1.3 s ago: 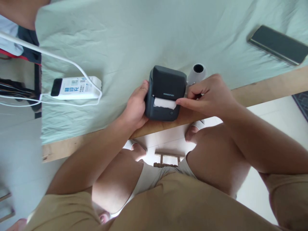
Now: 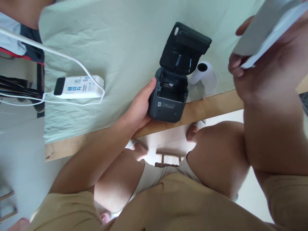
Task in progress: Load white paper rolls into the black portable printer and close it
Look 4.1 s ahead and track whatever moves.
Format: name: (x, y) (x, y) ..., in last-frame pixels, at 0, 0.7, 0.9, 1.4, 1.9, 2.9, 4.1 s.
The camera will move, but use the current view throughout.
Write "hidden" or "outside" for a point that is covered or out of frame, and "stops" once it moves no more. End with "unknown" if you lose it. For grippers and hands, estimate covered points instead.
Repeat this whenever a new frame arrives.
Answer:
thin white paper roll: (186, 81) (224, 60) (228, 55) (228, 55) (228, 55) (228, 55) hidden
white paper roll with wide black core: (199, 72) (199, 72) (199, 72) (198, 72) (201, 74) (202, 75) (209, 66)

